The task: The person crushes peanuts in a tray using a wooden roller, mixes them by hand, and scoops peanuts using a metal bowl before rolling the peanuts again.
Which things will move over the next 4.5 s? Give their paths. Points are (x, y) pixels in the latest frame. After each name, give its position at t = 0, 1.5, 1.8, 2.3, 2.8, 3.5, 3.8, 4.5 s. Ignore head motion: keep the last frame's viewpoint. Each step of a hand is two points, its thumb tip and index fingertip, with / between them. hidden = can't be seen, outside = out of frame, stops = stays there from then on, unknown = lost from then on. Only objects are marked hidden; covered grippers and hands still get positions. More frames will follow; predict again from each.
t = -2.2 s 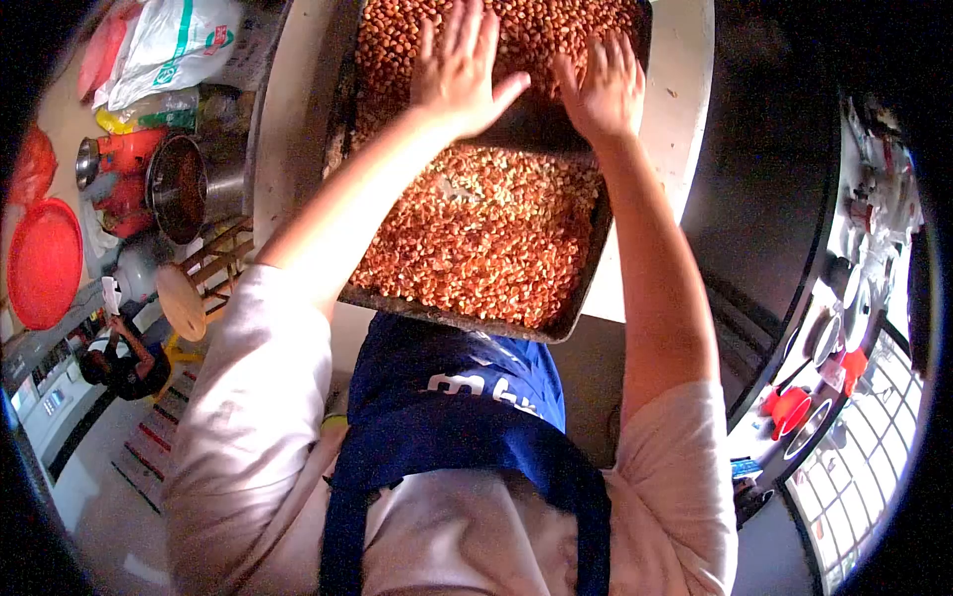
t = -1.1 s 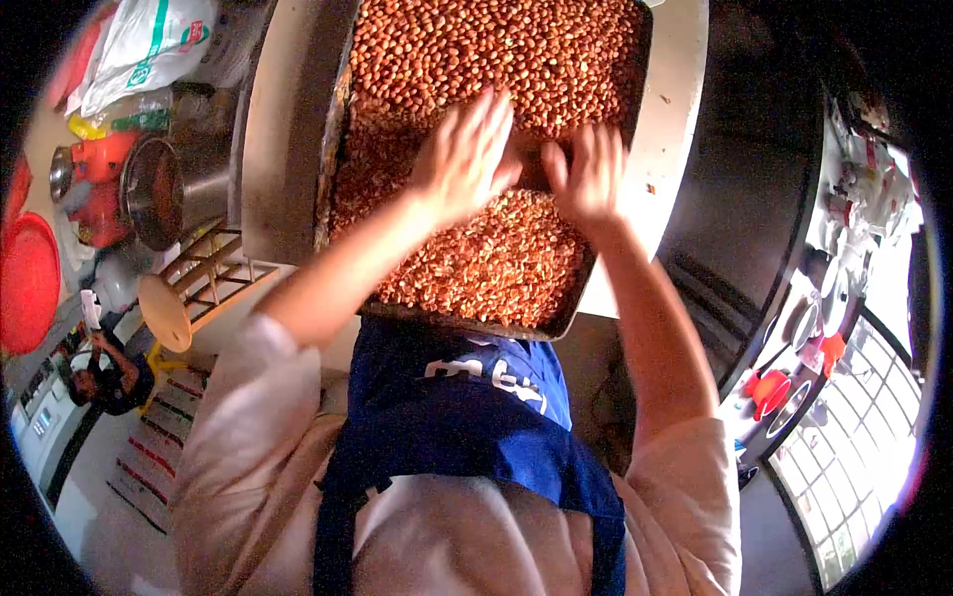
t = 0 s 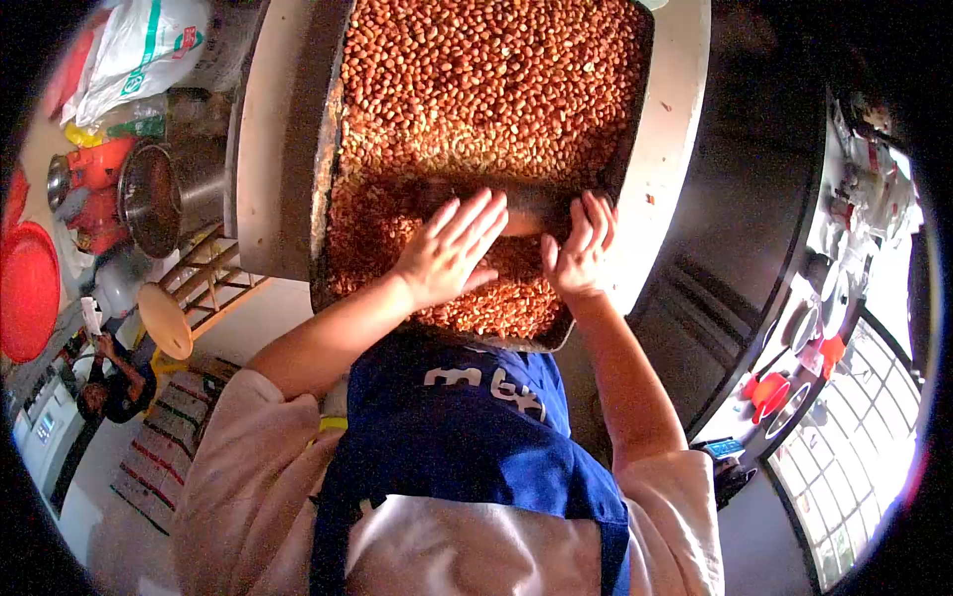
dark wooden roller: (518, 210) (537, 133) (530, 181) (528, 167) (422, 172) (418, 150) (423, 119) (428, 156)
left hand: (502, 272)/(502, 204) (533, 87)/(470, 18) (514, 218)/(506, 154) (493, 186)/(512, 131) (391, 202)/(377, 138) (390, 136)/(373, 85) (410, 69)/(376, 7) (428, 172)/(414, 93)
right hand: (546, 228)/(574, 198) (553, 75)/(594, 42) (541, 195)/(576, 153) (549, 194)/(574, 137) (449, 207)/(446, 158) (433, 154)/(468, 101) (474, 62)/(534, 46) (450, 169)/(497, 125)

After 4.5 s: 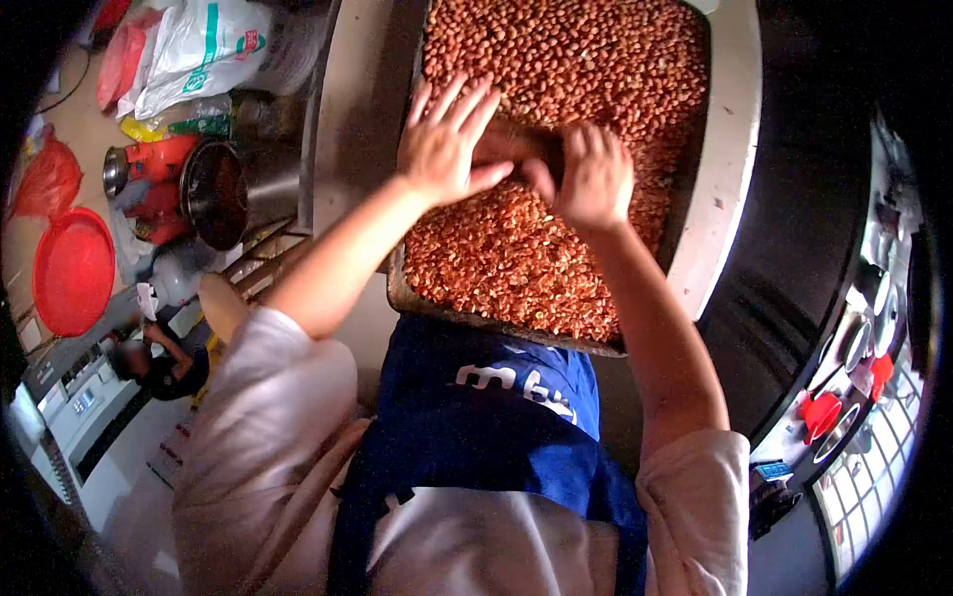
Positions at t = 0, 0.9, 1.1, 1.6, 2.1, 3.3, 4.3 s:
dark wooden roller: (511, 150) (511, 101) (506, 165) (512, 128) (512, 105) (503, 109) (609, 125)
left hand: (511, 166)/(497, 88) (502, 72)/(466, 1) (482, 204)/(470, 138) (505, 114)/(472, 43) (509, 64)/outside (497, 63)/(450, 2) (611, 70)/(568, 2)
right hand: (532, 165)/(576, 123) (532, 47)/(576, 6) (520, 196)/(549, 145) (537, 109)/(576, 76) (534, 62)/(574, 30) (538, 72)/(584, 39) (632, 72)/(673, 46)

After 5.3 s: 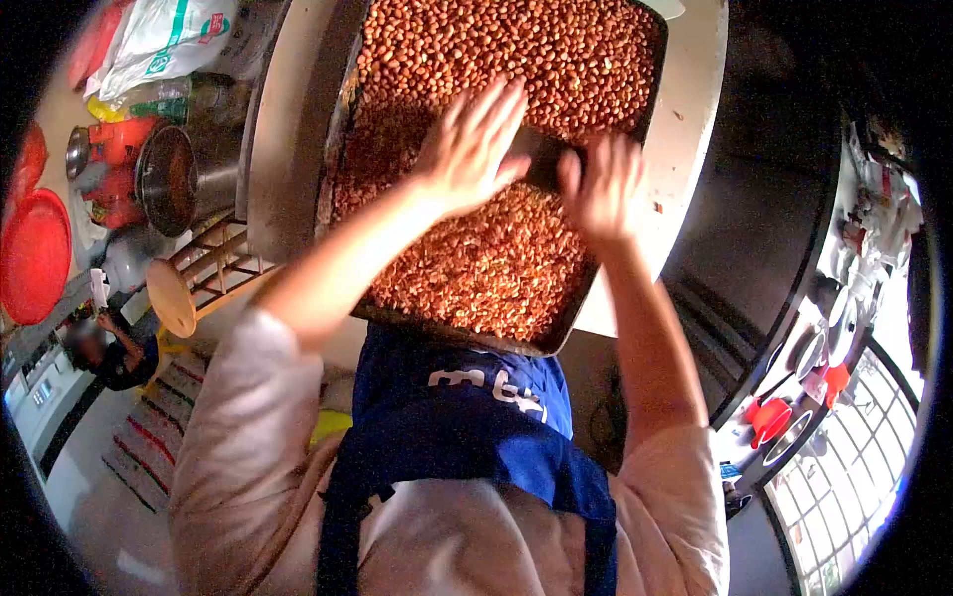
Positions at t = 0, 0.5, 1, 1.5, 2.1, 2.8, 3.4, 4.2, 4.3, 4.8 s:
dark wooden roller: (539, 159) (530, 191) (539, 167) (546, 142) (542, 148) (536, 176) (534, 159) (438, 89) (437, 118) (434, 95)
left hand: (527, 163)/(522, 96) (510, 233)/(512, 167) (533, 207)/(518, 130) (546, 119)/(519, 49) (535, 161)/(519, 86) (520, 227)/(517, 153) (501, 189)/(519, 122) (432, 42)/outside (429, 86)/(396, 19) (424, 40)/outside
right hand: (562, 159)/(600, 132) (539, 213)/(580, 173) (555, 179)/(592, 143) (570, 119)/(612, 87) (557, 156)/(590, 128) (551, 201)/(582, 176) (543, 184)/(584, 131) (464, 33)/outside (457, 95)/(507, 59) (466, 42)/(524, 10)

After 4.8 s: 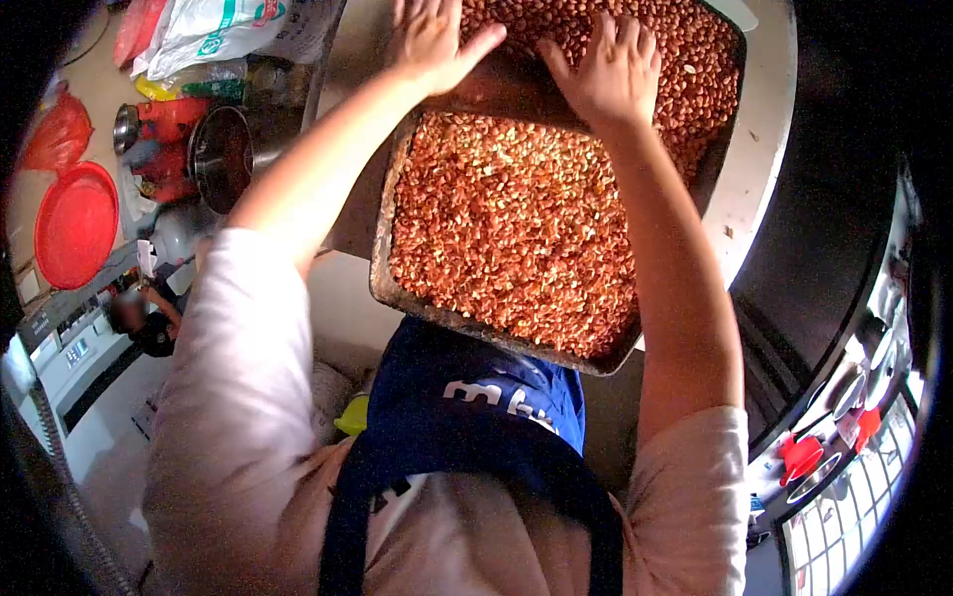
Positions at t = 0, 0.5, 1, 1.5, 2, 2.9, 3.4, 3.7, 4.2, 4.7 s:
dark wooden roller: (511, 94) (529, 92) (535, 113) (494, 146) (512, 117) (541, 130) (597, 178) (624, 129) (620, 169) (608, 180)
left hand: (501, 35)/outside (528, 52)/outside (546, 91)/(516, 4) (469, 175)/(471, 110) (514, 94)/(481, 18) (554, 109)/(524, 25) (560, 199)/(598, 136) (625, 98)/(618, 27) (614, 176)/(618, 105) (585, 219)/(602, 157)
right hand: (546, 40)/(606, 11) (562, 49)/(620, 23) (564, 99)/(629, 63) (522, 177)/(548, 124) (540, 107)/(591, 75) (568, 108)/(623, 78) (606, 214)/(647, 155) (653, 81)/(688, 63) (629, 155)/(677, 131) (617, 202)/(657, 178)

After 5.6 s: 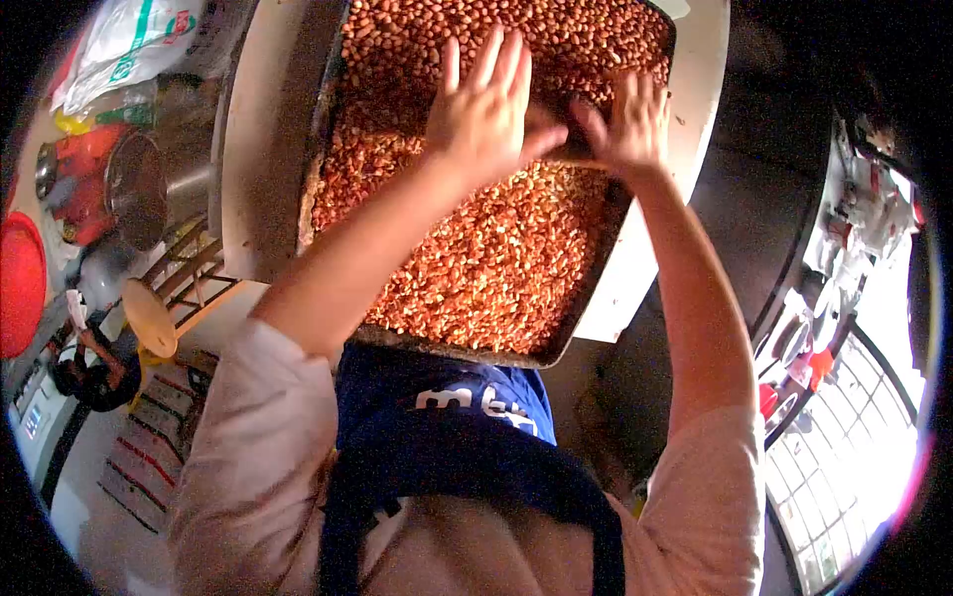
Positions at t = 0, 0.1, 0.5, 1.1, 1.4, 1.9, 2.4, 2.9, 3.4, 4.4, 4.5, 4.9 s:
dark wooden roller: (548, 139) (544, 167) (545, 132) (525, 182) (518, 183) (520, 168) (548, 162) (550, 158) (433, 151) (442, 91) (444, 121) (463, 130)
left hand: (564, 131)/(525, 47) (541, 212)/(526, 133) (531, 148)/(527, 72) (468, 202)/(502, 144) (463, 201)/(499, 143) (495, 202)/(499, 132) (539, 191)/(529, 108) (532, 196)/(536, 123) (398, 184)/(413, 106) (445, 39)/outside (454, 115)/(421, 22) (478, 124)/(442, 27)
right hand: (575, 105)/(627, 72) (563, 174)/(600, 142) (556, 122)/(600, 97) (683, 117)/(678, 126) (619, 117)/(611, 129) (552, 176)/(578, 143) (576, 168)/(606, 144) (562, 174)/(604, 140) (470, 183)/(485, 113) (467, 33)/(542, 12) (465, 97)/(535, 67) (480, 111)/(542, 75)

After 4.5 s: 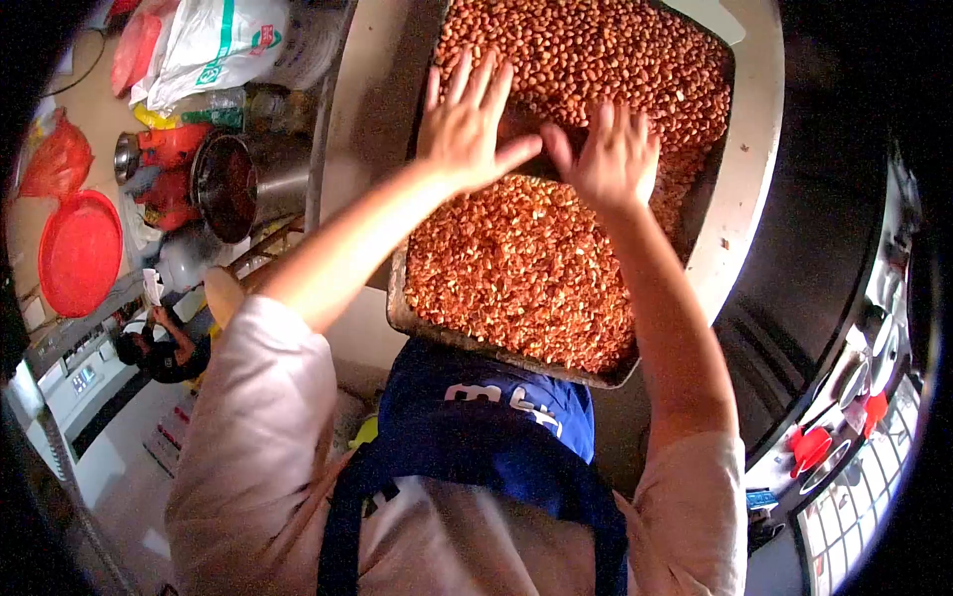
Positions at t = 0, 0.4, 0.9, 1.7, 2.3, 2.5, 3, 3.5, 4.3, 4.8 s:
dark wooden roller: (530, 149) (547, 158) (558, 136) (395, 272) (376, 294) (378, 294) (376, 291) (380, 293) (385, 290) (389, 288)
left hand: (539, 145)/(506, 59) (560, 153)/(525, 64) (562, 89)/(508, 15) (408, 327)/(412, 291) (381, 341)/(390, 308) (382, 341)/(393, 308) (379, 338)/(393, 308) (382, 337)/(396, 305) (383, 332)/(396, 301) (378, 328)/(395, 299)
right hand: (548, 128)/(609, 101) (562, 140)/(616, 107) (578, 92)/(633, 57) (481, 172)/(456, 152) (436, 226)/(421, 210) (433, 291)/(415, 276) (545, 201)/(517, 176) (522, 330)/(494, 316) (607, 249)/(610, 236) (617, 280)/(621, 279)

